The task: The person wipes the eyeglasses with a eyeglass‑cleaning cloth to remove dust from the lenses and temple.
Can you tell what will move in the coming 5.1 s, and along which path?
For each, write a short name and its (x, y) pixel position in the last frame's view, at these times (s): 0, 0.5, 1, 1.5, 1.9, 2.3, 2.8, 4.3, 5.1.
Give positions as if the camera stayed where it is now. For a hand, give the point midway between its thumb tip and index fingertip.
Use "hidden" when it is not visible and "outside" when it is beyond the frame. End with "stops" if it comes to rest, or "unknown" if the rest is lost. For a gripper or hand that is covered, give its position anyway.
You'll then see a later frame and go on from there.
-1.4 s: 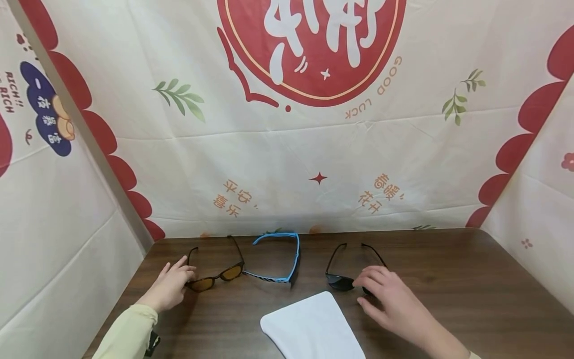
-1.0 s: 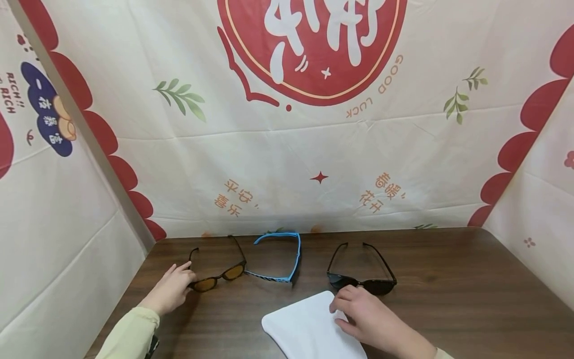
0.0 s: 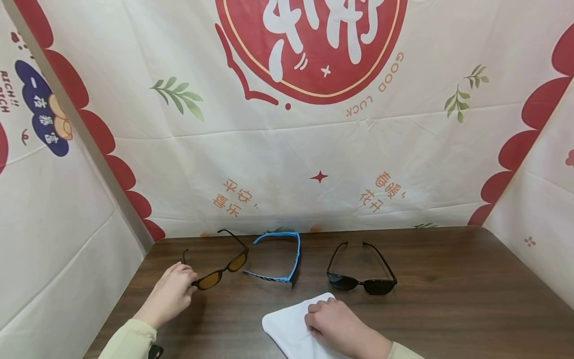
dark-framed sunglasses with amber lenses: (223, 270) (236, 275) (276, 267) (307, 259) (318, 253) (318, 256) (317, 255) (319, 260) (323, 258)
white cleaning cloth: (308, 329) (307, 334) (316, 300) (310, 289) (316, 288) (313, 289) (315, 292) stops
left hand: (206, 286) (216, 293) (261, 292) (294, 286) (307, 290) (310, 286) (310, 288) (314, 299) (318, 293)
right hand: (321, 331) (320, 317) (330, 282) (325, 267) (326, 262) (321, 269) (320, 279) (325, 275) (324, 274)

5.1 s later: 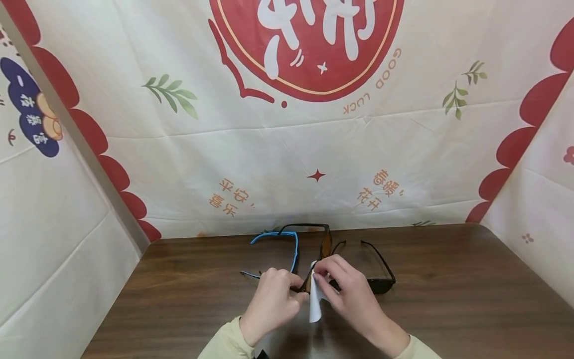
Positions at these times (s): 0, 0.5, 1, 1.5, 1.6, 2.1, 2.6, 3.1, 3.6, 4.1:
dark-framed sunglasses with amber lenses: (321, 258) (323, 258) (318, 261) (318, 260) (317, 259) (316, 261) (317, 261) (317, 267) (316, 271) (321, 277)
white cleaning cloth: (316, 294) (322, 294) (309, 306) (310, 304) (307, 305) (308, 304) (310, 302) (318, 306) (333, 281) (338, 276)
left hand: (316, 294) (316, 294) (313, 293) (313, 293) (311, 292) (309, 295) (310, 297) (311, 299) (309, 302) (310, 308)
right hand: (322, 275) (328, 270) (318, 282) (315, 282) (314, 285) (313, 283) (319, 278) (326, 281) (348, 262) (345, 252)

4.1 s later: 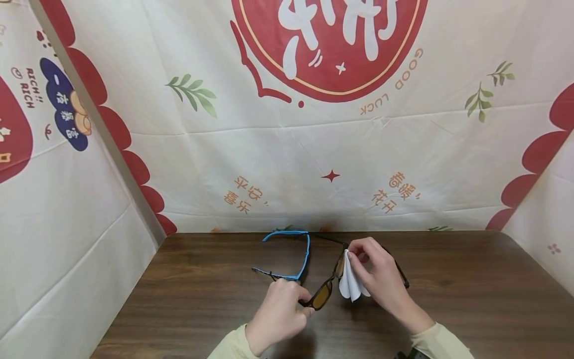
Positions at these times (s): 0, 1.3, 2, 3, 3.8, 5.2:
dark-framed sunglasses with amber lenses: (333, 277) (335, 279) (333, 280) (333, 286) (335, 289) (331, 291)
white cleaning cloth: (351, 277) (350, 282) (346, 288) (348, 292) stops
left hand: (322, 308) (324, 308) (322, 309) (320, 314) (322, 316) (316, 320)
right hand: (358, 253) (362, 254) (359, 260) (360, 265) stops

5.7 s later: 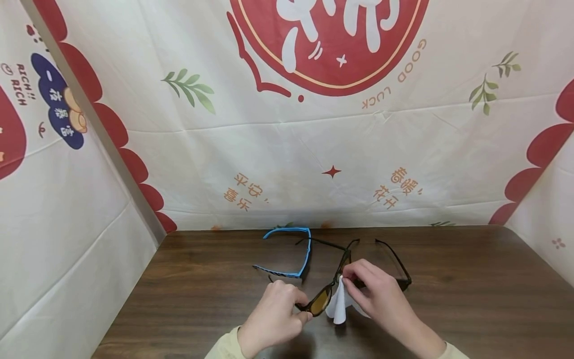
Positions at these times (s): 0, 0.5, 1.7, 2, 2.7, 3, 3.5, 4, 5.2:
dark-framed sunglasses with amber lenses: (334, 282) (338, 285) (339, 250) (330, 239) (308, 233) (295, 226) (308, 239) (328, 255) (335, 267)
white cleaning cloth: (340, 301) (351, 293) (351, 303) (349, 304) (343, 309) (338, 308) (327, 296) (323, 291) (325, 298)
left hand: (320, 314) (325, 317) (326, 279) (317, 270) (298, 259) (291, 262) (302, 274) (324, 293) (327, 300)
right hand: (353, 278) (362, 269) (367, 286) (366, 287) (359, 291) (356, 291) (345, 277) (328, 265) (324, 287)

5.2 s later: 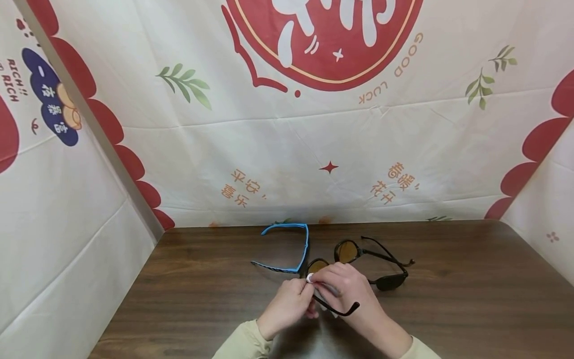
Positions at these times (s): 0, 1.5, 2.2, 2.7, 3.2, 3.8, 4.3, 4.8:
dark-framed sunglasses with amber lenses: (333, 262) (340, 270) stops
white cleaning cloth: (322, 293) (329, 303) (329, 305) (328, 312) (327, 302) (330, 303) (329, 308) (327, 313)
right hand: (322, 282) (333, 280) (331, 282) (326, 288) (327, 284) (334, 280) (332, 286) (327, 292)

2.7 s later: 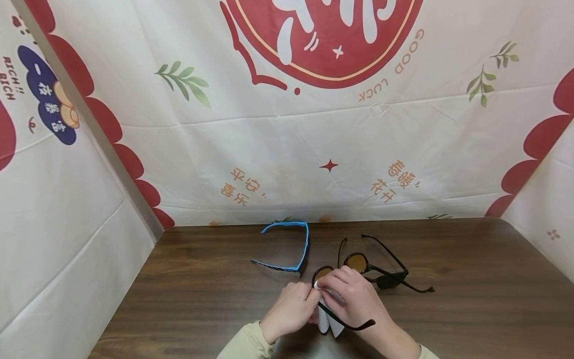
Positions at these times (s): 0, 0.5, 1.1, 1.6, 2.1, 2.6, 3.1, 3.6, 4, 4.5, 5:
dark-framed sunglasses with amber lenses: (339, 269) (339, 271) (340, 273) (339, 271) (338, 270) (339, 267) (339, 266) (338, 269) (337, 266) (329, 262) (328, 258)
white cleaning cloth: (328, 311) (327, 301) (330, 302) (329, 307) (327, 312) (327, 305) (328, 300) (329, 304) (326, 302) (336, 291) (340, 269)
left hand: (329, 301) (327, 303) (327, 304) (326, 302) (325, 299) (327, 301) (327, 302) (327, 305) (327, 304) (319, 297) (321, 290)
right hand: (326, 287) (328, 282) (334, 279) (332, 285) (327, 290) (326, 283) (331, 277) (332, 286) (326, 282) (343, 270) (356, 247)

